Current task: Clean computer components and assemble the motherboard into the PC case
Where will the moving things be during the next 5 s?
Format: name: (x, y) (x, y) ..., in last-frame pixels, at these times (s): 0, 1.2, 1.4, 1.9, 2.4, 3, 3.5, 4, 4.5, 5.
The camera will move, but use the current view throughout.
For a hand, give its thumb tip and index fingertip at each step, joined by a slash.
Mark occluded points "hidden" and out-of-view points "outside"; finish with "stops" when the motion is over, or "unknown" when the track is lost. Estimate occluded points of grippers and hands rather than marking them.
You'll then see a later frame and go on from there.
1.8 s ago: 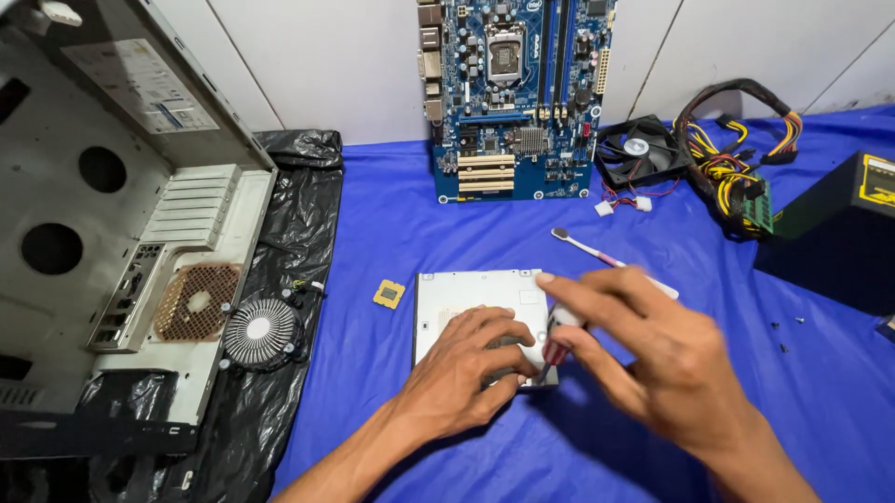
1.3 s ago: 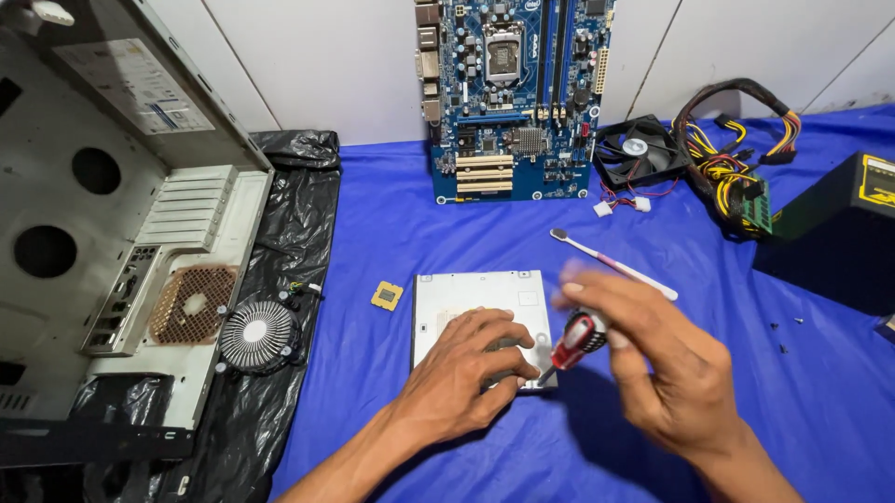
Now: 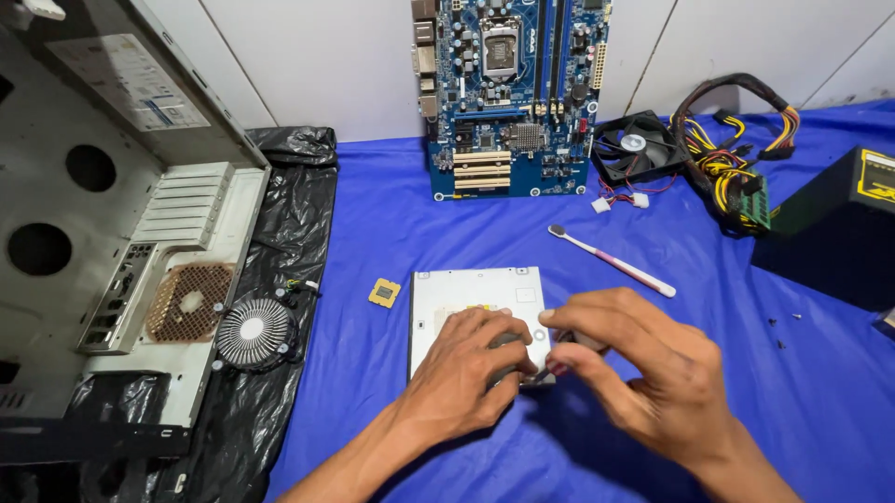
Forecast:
silver optical disc drive: (477, 326) (475, 318) (475, 318) (475, 318) (475, 318) (476, 323) (476, 322) (476, 327) (481, 331) (462, 277)
red and white screwdriver: (562, 355) (556, 311) (542, 306) (539, 326) (533, 325) (561, 299) (541, 308) (553, 332) (564, 361) (572, 338)
left hand: (515, 379)/(530, 373) (552, 379)/(542, 344) (535, 356)/(540, 355) (553, 384)/(549, 345) (539, 372)/(541, 354) (507, 376)/(530, 364) (507, 376)/(528, 365) (507, 378)/(528, 365) (431, 331)/(416, 316) (412, 278)/(377, 242)
right hand: (558, 353)/(552, 320) (540, 349)/(550, 279) (552, 348)/(541, 291) (534, 364)/(540, 293) (549, 359)/(529, 302) (560, 339)/(582, 292) (545, 366)/(554, 322) (560, 352)/(577, 298) (543, 360)/(546, 331) (542, 334)/(536, 285)

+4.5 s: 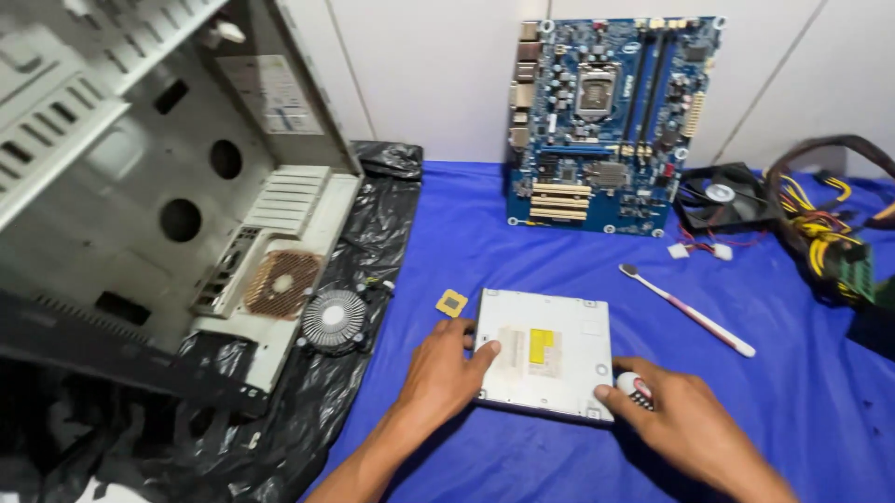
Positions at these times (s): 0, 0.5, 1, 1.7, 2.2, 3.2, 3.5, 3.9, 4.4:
silver optical disc drive: (543, 354) (538, 296) (454, 163) (464, 147) stops
red and white screwdriver: (636, 391) (653, 369) (700, 341) (680, 313) (698, 315) stops
pink and white toothbrush: (687, 309) (687, 309) (687, 309) (687, 309) (674, 300) (643, 306) (628, 311) (589, 333) (630, 310)
round CPU cooler with heatsink: (336, 320) (336, 320) (336, 320) (336, 320) (350, 314) (551, 304) (531, 296) (537, 297) (573, 308)
left hand: (493, 345)/(478, 329) (490, 290)/(461, 253) (431, 157)/(442, 102) (443, 138)/(456, 95) (402, 326)/(358, 249) (569, 337)/(546, 274) (560, 336)/(517, 261) (540, 342)/(529, 256) (571, 354)/(574, 285)
right hand: (602, 393)/(607, 365) (605, 366)/(605, 317) (651, 352)/(652, 312) (638, 357)/(642, 322) (680, 325)/(679, 289) (666, 319)/(659, 312) (652, 323)/(644, 316) (615, 345)/(603, 335) (642, 320)/(632, 317)

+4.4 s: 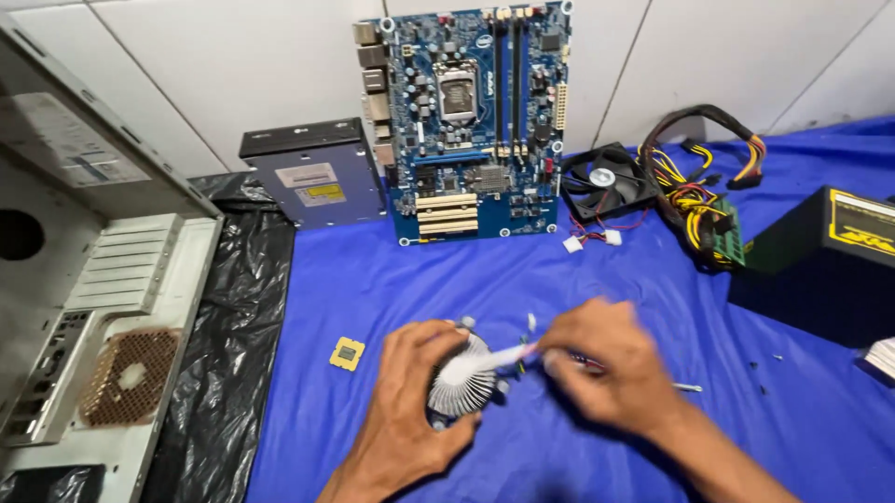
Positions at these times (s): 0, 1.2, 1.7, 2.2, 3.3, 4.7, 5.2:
pink and white toothbrush: (529, 351) (534, 349) (515, 348) (515, 372) (507, 377) (539, 337) (654, 213)
round CPU cooler with heatsink: (461, 374) (447, 378) (449, 379) (455, 373) (461, 383) (441, 374) (294, 362)
left hand: (477, 411)/(463, 338) (464, 423)/(424, 337) (465, 427)/(419, 337) (474, 422)/(419, 329) (475, 439)/(426, 338) (446, 432)/(396, 323) (322, 387)/(301, 328)
right hand: (543, 355)/(534, 353) (555, 350)/(554, 349) (534, 354)/(525, 351) (536, 371)/(526, 367) (529, 376)/(519, 375) (561, 340)/(550, 335) (629, 202)/(603, 196)

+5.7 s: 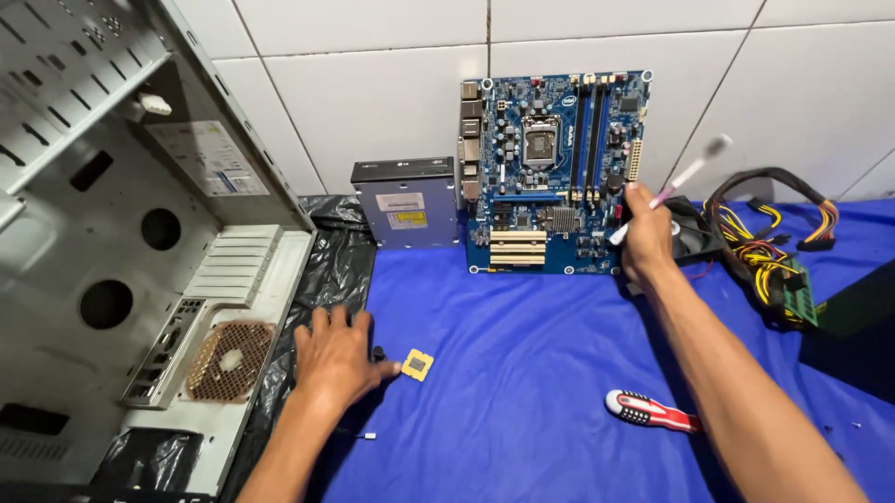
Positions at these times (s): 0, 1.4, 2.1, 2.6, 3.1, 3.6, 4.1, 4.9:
red and white screwdriver: (668, 418) (663, 425) (704, 377) (715, 371) stops
pink and white toothbrush: (668, 191) (675, 415) (709, 353) (701, 363) (711, 384) (722, 408) stops
round CPU cooler with heatsink: (357, 361) (332, 368) stops
blue motherboard: (551, 176) (463, 356) (558, 384) stops
small square CPU chip: (417, 365) (417, 365) (417, 365) (496, 380) (578, 395) (568, 415) (568, 402) (565, 414)
left hand: (392, 371)/(363, 319) (381, 359)/(397, 354) (489, 382)/(456, 404) (405, 357)/(415, 348) (559, 396)/(571, 394) (551, 416)/(555, 395) (548, 394)/(550, 387) (550, 414)/(548, 398)
right hand: (624, 178)/(618, 175) (671, 438)/(667, 415) (711, 380)/(714, 355) (720, 394)/(726, 378) (580, 396)/(559, 371) (578, 415)/(568, 404) (576, 425)/(569, 385) (568, 434)/(566, 404)

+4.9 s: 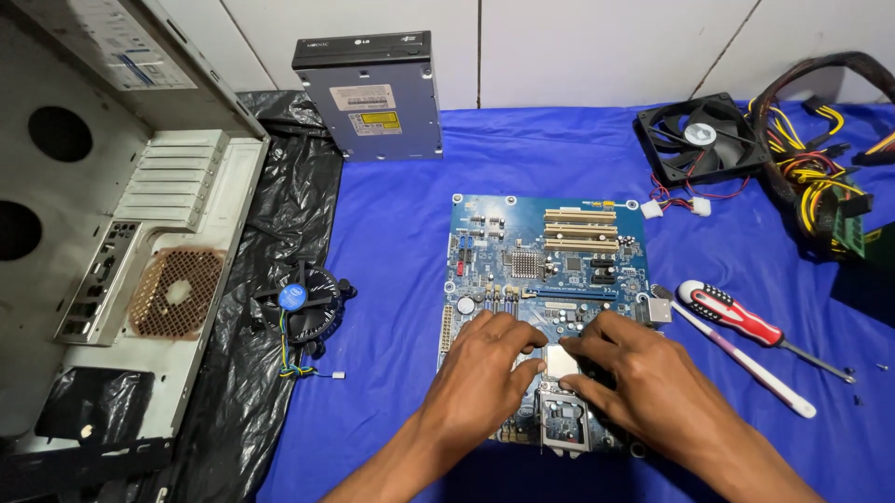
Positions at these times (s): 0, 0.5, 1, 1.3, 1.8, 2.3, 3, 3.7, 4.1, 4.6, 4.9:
left hand: (544, 361)/(543, 343) (542, 364)/(543, 346) (525, 456)/(544, 412) (545, 439)/(545, 413) (548, 394)/(545, 389) (539, 368)/(537, 363) (531, 352)/(536, 352) (552, 352)/(547, 354) (546, 352)/(542, 346) (543, 391)/(544, 394) (544, 425)/(540, 413)
right hand: (563, 382)/(562, 349) (568, 383)/(557, 344) (570, 374)/(556, 344) (613, 379)/(566, 363) (569, 378)/(558, 354) (570, 405)/(577, 392) (580, 408)/(598, 414) (570, 412)/(577, 414) (569, 440)/(578, 439) (571, 441)/(595, 449) (579, 437)/(592, 453)

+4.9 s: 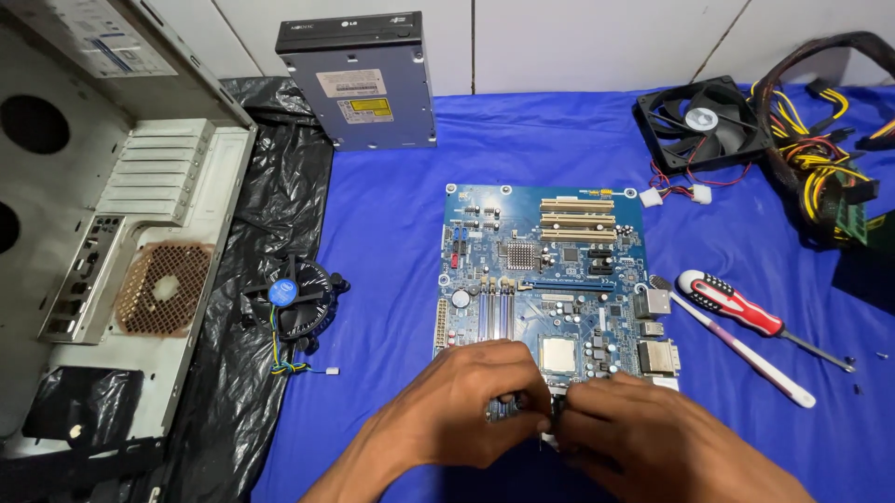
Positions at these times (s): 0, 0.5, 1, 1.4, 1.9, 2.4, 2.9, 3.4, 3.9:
round CPU cooler with heatsink: (291, 299) (291, 299) (291, 299) (291, 299) (291, 299) (289, 304) (572, 360) (579, 369) (575, 346)
left hand: (542, 421)/(538, 410) (546, 387)/(537, 386) (537, 404)/(538, 413) (517, 326)/(515, 327) (536, 333)/(532, 332) (351, 341)/(282, 246) (547, 411)/(599, 299) (540, 411)/(615, 322) (625, 379)/(551, 312)
right hand: (578, 432)/(591, 448) (568, 350)/(563, 330) (564, 354)/(553, 328) (573, 352)/(566, 339) (576, 355)/(573, 349) (673, 288)/(668, 268) (618, 361)/(607, 319) (609, 373)/(623, 362) (621, 349)/(616, 310)

